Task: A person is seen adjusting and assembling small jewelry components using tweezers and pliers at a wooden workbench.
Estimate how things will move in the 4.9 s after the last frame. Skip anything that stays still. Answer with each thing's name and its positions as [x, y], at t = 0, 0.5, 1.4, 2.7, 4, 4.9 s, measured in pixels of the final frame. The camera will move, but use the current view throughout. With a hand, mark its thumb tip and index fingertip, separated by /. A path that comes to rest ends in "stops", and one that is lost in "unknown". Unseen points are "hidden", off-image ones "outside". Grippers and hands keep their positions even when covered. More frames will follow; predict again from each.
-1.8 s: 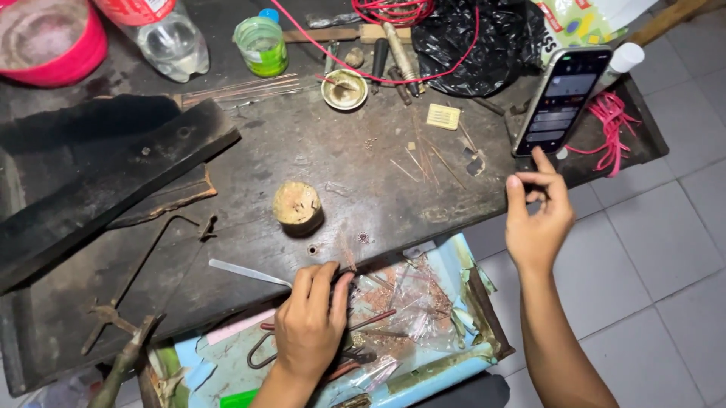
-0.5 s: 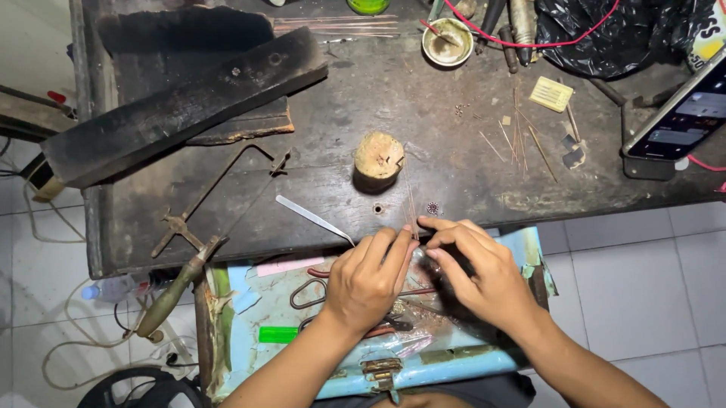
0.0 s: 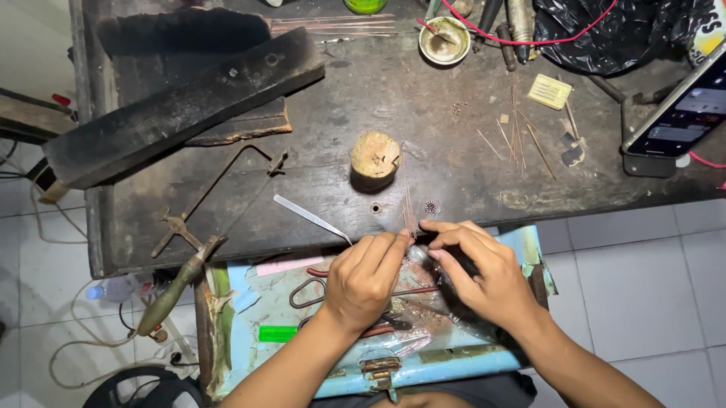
bunch of thin copper wires: [408, 216] [409, 217] [409, 218] [411, 216] [411, 219] [417, 228]
left hand: [406, 242]/[406, 236] [399, 241]/[398, 232] [413, 241]/[401, 231] [411, 241]/[413, 242] [405, 240]/[405, 224] [425, 267]/[428, 256]
right hand: [431, 249]/[431, 250] [423, 253]/[420, 255] [434, 247]/[433, 239] [432, 241]/[428, 238] [434, 249]/[428, 243] [469, 265]/[465, 256]

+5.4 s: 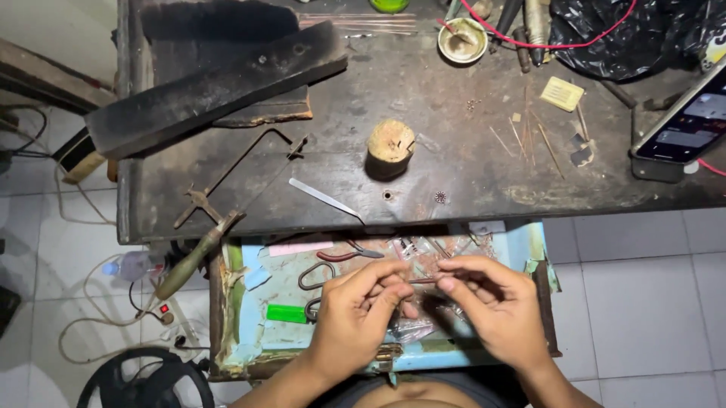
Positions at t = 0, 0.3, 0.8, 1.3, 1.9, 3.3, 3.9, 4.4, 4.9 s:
bunch of thin copper wires: [420, 280] [409, 285] [403, 285] [392, 278] [406, 271] [390, 272] [380, 260] [342, 239] [341, 238]
left hand: [405, 286]/[411, 273] [405, 301]/[399, 268] [403, 300]/[399, 296] [392, 291]/[392, 289] [401, 286]/[403, 277] [396, 279]/[397, 281] [376, 269]/[378, 271] [343, 243]/[347, 243] [343, 239]/[345, 241]
right hand: [442, 285]/[440, 267] [426, 290]/[425, 284] [415, 281]/[413, 277] [409, 276]/[405, 275] [421, 272]/[417, 265] [403, 283]/[391, 267] [396, 265]/[398, 227] [425, 263]/[421, 236] [420, 268]/[415, 242]

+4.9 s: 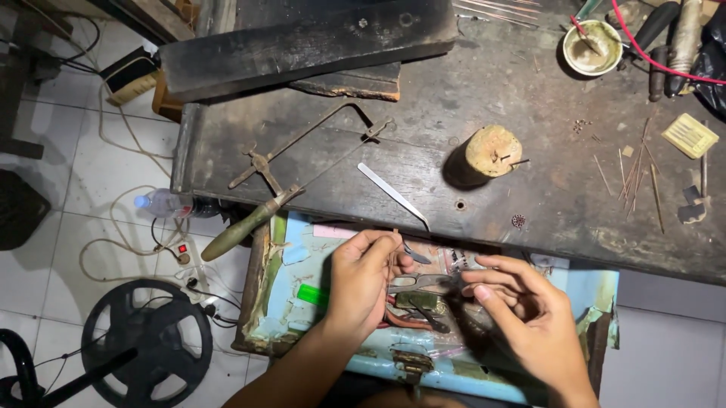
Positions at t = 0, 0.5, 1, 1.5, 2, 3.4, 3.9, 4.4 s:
bunch of thin copper wires: [396, 237] [426, 292] [445, 333] [443, 336] [447, 340] [485, 282] [491, 247] [498, 242]
dark metal shears with loop handles: [404, 282] [404, 282] [404, 282] [404, 282] [404, 282] [404, 282] [404, 282] [460, 309]
left hand: [397, 238]/[400, 241] [415, 294]/[418, 298] [441, 332]/[432, 334] [436, 335]/[431, 336] [442, 339]/[430, 341] [358, 308]/[367, 293] [331, 305]/[357, 275] [435, 349]/[447, 332]
right hand: [480, 293]/[478, 262] [463, 309]/[456, 300] [455, 327]/[446, 330] [449, 329]/[446, 334] [450, 331]/[451, 337] [509, 290]/[506, 295] [536, 269]/[533, 275] [539, 264]/[533, 267]

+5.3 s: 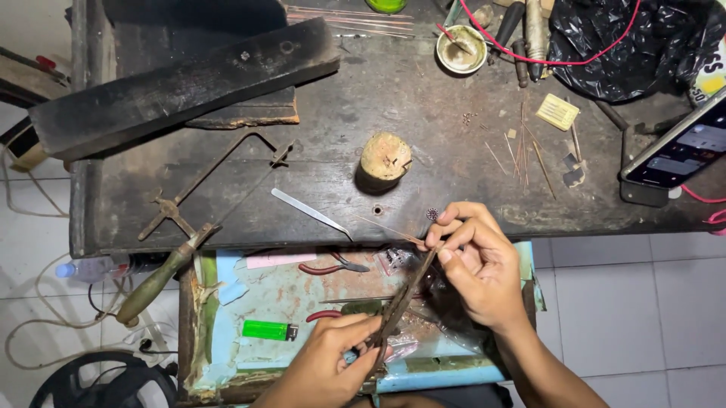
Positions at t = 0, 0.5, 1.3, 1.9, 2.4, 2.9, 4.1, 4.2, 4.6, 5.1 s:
bunch of thin copper wires: [399, 233] [397, 233] [408, 227] [394, 296] [398, 295] [365, 275] [374, 275] [377, 278] [388, 292] [387, 294]
dark metal shears with loop handles: [399, 304] [399, 306] [398, 310] [340, 297] stops
left hand: [379, 347]/[394, 330] [388, 346]/[396, 346] [383, 354]/[383, 338] [371, 364]/[387, 310] [381, 317]/[393, 300] [360, 277]/[365, 278] [373, 279]/[375, 282] [377, 284]/[379, 284] [384, 298]/[389, 296] [390, 300]/[389, 306]
right hand: [443, 248]/[446, 259] [443, 247]/[449, 259] [453, 247]/[456, 255] [427, 296]/[432, 302] [422, 295]/[424, 304] [413, 223]/[431, 229] [417, 221]/[427, 234] [410, 252]/[417, 257] [398, 290]/[398, 294] [393, 290]/[392, 293]

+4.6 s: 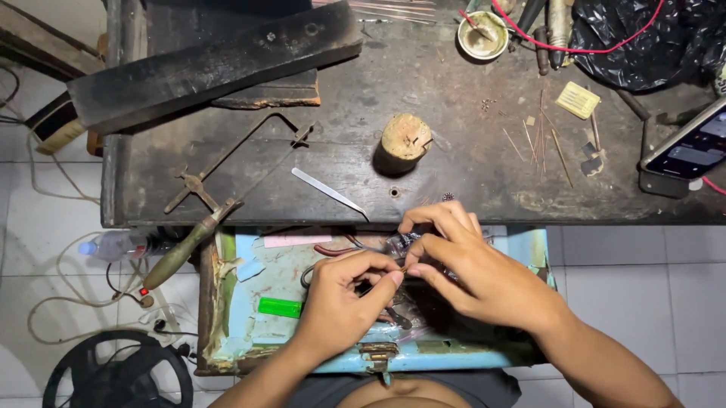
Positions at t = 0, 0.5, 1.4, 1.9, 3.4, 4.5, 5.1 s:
bunch of thin copper wires: [403, 270] [402, 272] [351, 234] [345, 231] [384, 300] [390, 298] [401, 258]
left hand: [398, 275]/[404, 274] [404, 278]/[403, 284] [350, 243]/[354, 243] [345, 238]/[349, 236] [379, 303]/[376, 306] [381, 302]/[379, 308] [350, 302]/[353, 305]
right hand: [413, 267]/[413, 271] [408, 267]/[406, 270] [432, 229]/[427, 220] [422, 234]/[419, 227] [390, 295]/[388, 302] [405, 296]/[393, 300] [418, 259]/[419, 268]

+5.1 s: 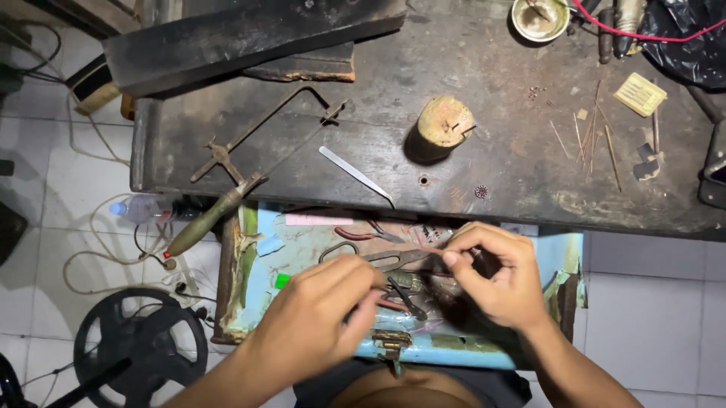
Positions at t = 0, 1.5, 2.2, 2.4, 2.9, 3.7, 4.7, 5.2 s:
bunch of thin copper wires: [429, 250] [459, 213] [449, 207] [453, 205] [457, 217] [444, 253] [439, 269] [418, 245]
dark metal shears with loop handles: [378, 261] [434, 272] [436, 278] [435, 280] [437, 281] [364, 256] stops
left hand: [373, 291]/[376, 294] [405, 314]/[402, 318] [407, 317]/[416, 318] [414, 318]/[421, 324] [414, 318]/[425, 320] [433, 276]/[441, 255] [436, 274]/[441, 276] [409, 250]/[413, 254]
right hand: [446, 253]/[447, 263] [497, 231]/[492, 238] [498, 232]/[499, 246] [495, 232]/[499, 246] [500, 235]/[502, 250] [480, 259]/[481, 273] [473, 272]/[467, 279] [469, 188]/[473, 195]

